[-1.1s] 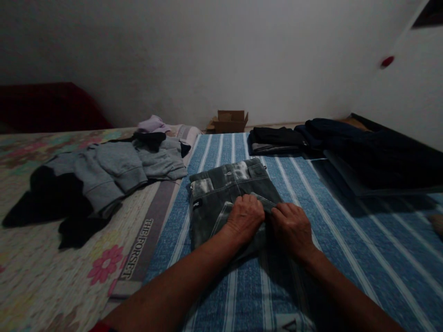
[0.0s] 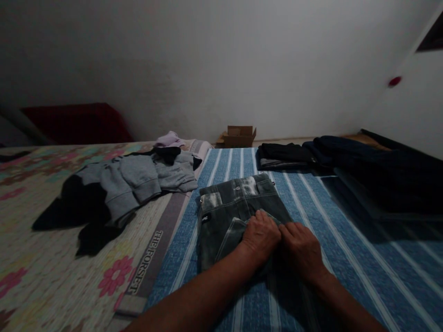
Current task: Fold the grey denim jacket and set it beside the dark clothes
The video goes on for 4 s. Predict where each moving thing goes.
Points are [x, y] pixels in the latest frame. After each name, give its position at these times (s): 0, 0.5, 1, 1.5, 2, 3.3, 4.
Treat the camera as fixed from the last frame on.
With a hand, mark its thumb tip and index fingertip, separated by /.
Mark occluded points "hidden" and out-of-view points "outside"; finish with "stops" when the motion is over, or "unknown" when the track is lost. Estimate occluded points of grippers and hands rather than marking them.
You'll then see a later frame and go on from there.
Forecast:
grey denim jacket: [242, 221] [242, 221] [245, 224] [249, 228] [248, 229] [244, 230] [244, 229]
left hand: [270, 226]/[267, 221] [267, 226]/[267, 227] [267, 226]/[269, 227] [239, 200]/[242, 201] [231, 188]/[228, 189] [237, 183]/[228, 190] [237, 183]/[229, 191]
right hand: [284, 233]/[280, 240] [287, 234]/[284, 240] [297, 243]/[292, 236] [305, 259]/[303, 275] [285, 256]/[294, 275] [274, 284]/[261, 272] [263, 265]/[261, 272]

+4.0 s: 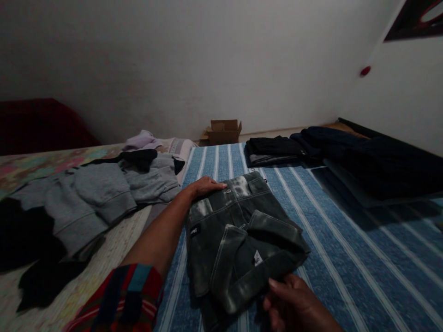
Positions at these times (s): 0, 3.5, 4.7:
grey denim jacket: [241, 238] [263, 250] [258, 247]
left hand: [228, 186]/[219, 195] [224, 292]/[218, 278] [253, 248]/[258, 237]
right hand: [267, 279]/[264, 284] [238, 177]/[240, 174] [259, 216]/[257, 216]

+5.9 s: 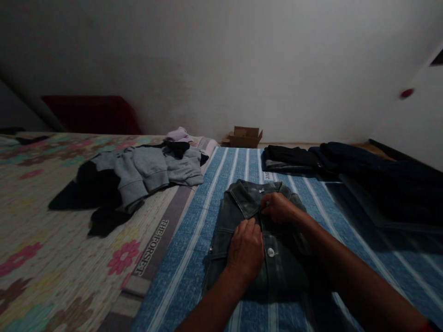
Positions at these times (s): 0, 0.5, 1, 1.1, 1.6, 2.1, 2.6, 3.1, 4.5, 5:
left hand: [259, 234]/[260, 231] [259, 234]/[261, 233] [259, 234]/[261, 231] [258, 234]/[261, 229] [263, 240]/[265, 228] [262, 236]/[258, 221] [262, 240]/[264, 225] [259, 239]/[262, 223] [248, 241]/[253, 218] [252, 235]/[247, 215]
right hand: [264, 213]/[261, 209] [263, 212]/[258, 208] [262, 211]/[260, 213] [264, 210]/[262, 211] [265, 209]/[262, 209] [264, 208]/[261, 208] [262, 209]/[261, 205] [260, 233]/[255, 232] [250, 243]/[250, 226] [247, 249]/[248, 227]

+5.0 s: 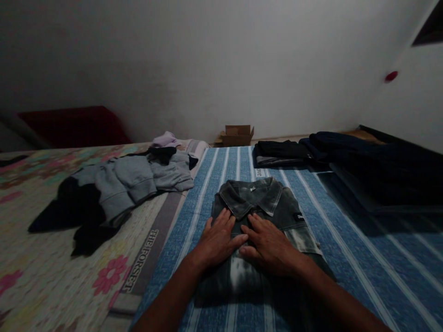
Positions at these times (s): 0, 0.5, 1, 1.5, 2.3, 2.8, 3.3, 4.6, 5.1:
left hand: [245, 237]/[239, 216] [229, 221]/[224, 206] [240, 240]/[251, 233] [239, 210]/[247, 205] [247, 208]/[246, 211] [249, 210]/[247, 210] [250, 207]/[247, 209] stops

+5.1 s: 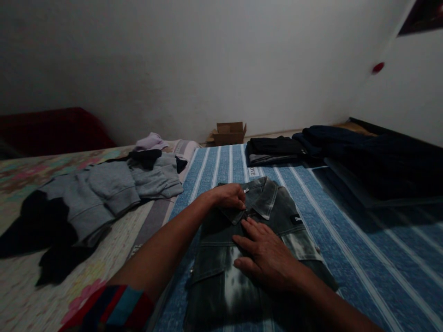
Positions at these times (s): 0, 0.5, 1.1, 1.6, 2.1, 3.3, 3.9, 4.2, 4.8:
right hand: [235, 264]/[232, 239] [235, 263]/[232, 239] [235, 264]/[232, 241] [246, 230]/[249, 226] [254, 221]/[252, 225] [242, 239]/[248, 241] stops

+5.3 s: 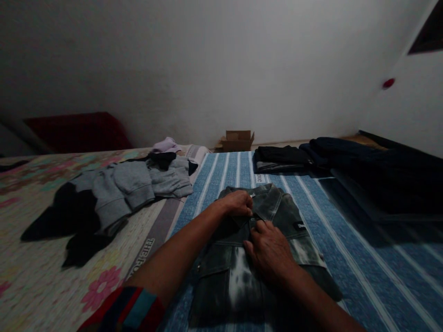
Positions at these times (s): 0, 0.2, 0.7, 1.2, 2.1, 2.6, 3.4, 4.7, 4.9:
grey denim jacket: [257, 248] [257, 248] [256, 247] [256, 243] [257, 239] stops
right hand: [246, 241]/[250, 242] [246, 240]/[250, 241] [247, 251]/[248, 237] [271, 217]/[266, 219] [278, 196]/[281, 199] [281, 196]/[280, 196] [276, 194]/[281, 199] [250, 234]/[247, 220] [246, 236]/[245, 219]

